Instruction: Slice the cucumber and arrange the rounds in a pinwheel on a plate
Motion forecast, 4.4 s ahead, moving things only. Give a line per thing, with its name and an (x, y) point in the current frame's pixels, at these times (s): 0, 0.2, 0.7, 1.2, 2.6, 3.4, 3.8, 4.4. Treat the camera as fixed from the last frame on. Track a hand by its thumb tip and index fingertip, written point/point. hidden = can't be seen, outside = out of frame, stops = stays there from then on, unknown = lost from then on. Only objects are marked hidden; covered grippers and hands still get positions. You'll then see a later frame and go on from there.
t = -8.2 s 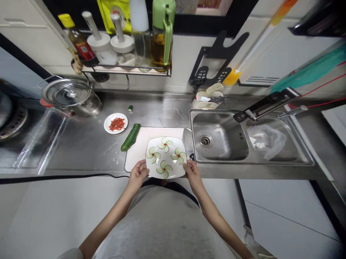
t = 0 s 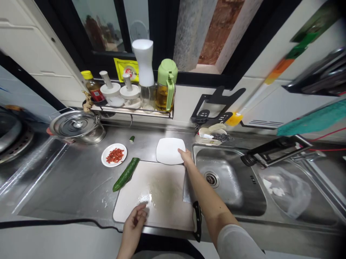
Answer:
long green cucumber: (126, 174) (126, 174) (126, 174) (126, 174) (126, 171) (143, 193) stops
black-handled cleaver: (191, 199) (191, 199) (191, 199) (191, 199) (191, 199) (189, 201) (189, 208) (183, 197)
left hand: (146, 212)/(146, 205) (147, 212)/(147, 205) (149, 212)/(149, 205) (147, 213)/(147, 206) (133, 172)/(128, 162) (146, 199)/(149, 184) (145, 200)/(154, 189) (156, 198)/(158, 191)
right hand: (178, 149)/(179, 148) (178, 149)/(181, 147) (177, 151)/(183, 151) (176, 151)/(185, 148) (192, 204)/(197, 199) (190, 208)/(196, 203) (189, 214)/(193, 210) (186, 206)/(188, 207)

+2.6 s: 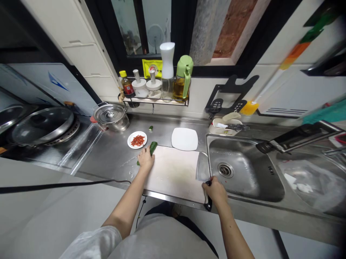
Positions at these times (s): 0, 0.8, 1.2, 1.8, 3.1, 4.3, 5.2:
long green cucumber: (148, 153) (162, 170) stops
black-handled cleaver: (204, 177) (203, 178) (203, 183) (198, 175) (185, 177) (183, 177) (183, 176)
left hand: (153, 154)/(150, 146) (165, 175)/(167, 164) (164, 176)/(171, 168) (174, 174)/(175, 170) (174, 176)/(177, 173) stops
right hand: (205, 183)/(210, 181) (203, 185)/(209, 183) (202, 190)/(206, 188) (200, 183)/(201, 186) (187, 189)/(187, 188) stops

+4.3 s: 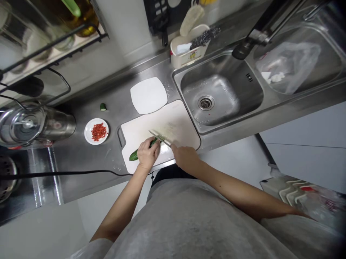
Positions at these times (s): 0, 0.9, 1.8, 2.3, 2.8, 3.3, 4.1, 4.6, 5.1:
black-handled cleaver: (165, 141) (165, 140) (166, 139) (166, 139) (168, 139) (179, 133) (184, 141) (185, 138) (187, 138)
thin cucumber round: hidden hidden hidden hidden hidden (170, 130) (168, 142) (165, 138) (147, 125)
left hand: (158, 145)/(159, 142) (158, 145)/(160, 141) (158, 145)/(160, 141) (158, 145)/(161, 140) (158, 145)/(159, 140) (153, 141)/(152, 135) (166, 138)/(168, 139) (171, 139)/(169, 136) (142, 125)/(144, 123)

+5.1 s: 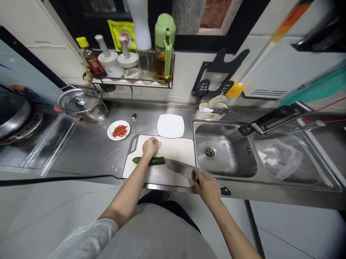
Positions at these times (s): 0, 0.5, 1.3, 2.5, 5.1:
black-handled cleaver: (187, 171) (187, 169) (175, 166) (172, 166) hidden
left hand: (156, 143)/(158, 142) (153, 140)/(154, 139) (161, 163)/(164, 160) (161, 165)/(164, 162) (162, 166)/(165, 163)
right hand: (197, 178)/(194, 170) (195, 177)/(195, 174) (180, 176)/(180, 178) (177, 181)/(176, 181) unknown

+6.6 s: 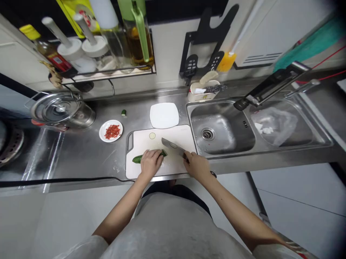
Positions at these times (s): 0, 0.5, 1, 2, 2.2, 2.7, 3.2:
black-handled cleaver: (178, 150) (182, 151) (185, 154) (187, 153) (183, 155) (172, 157) (172, 157)
thin cucumber round: (173, 145) (171, 146) (161, 143) (155, 135) stops
left hand: (162, 156)/(162, 151) (168, 145)/(169, 141) (158, 141)/(159, 141) (159, 156)/(161, 152) stops
right hand: (185, 159)/(186, 156) (188, 159)/(186, 149) (195, 162)/(193, 154) (192, 161)/(191, 158) (187, 163)/(187, 161) (179, 166)/(179, 166) (179, 168)/(178, 167)

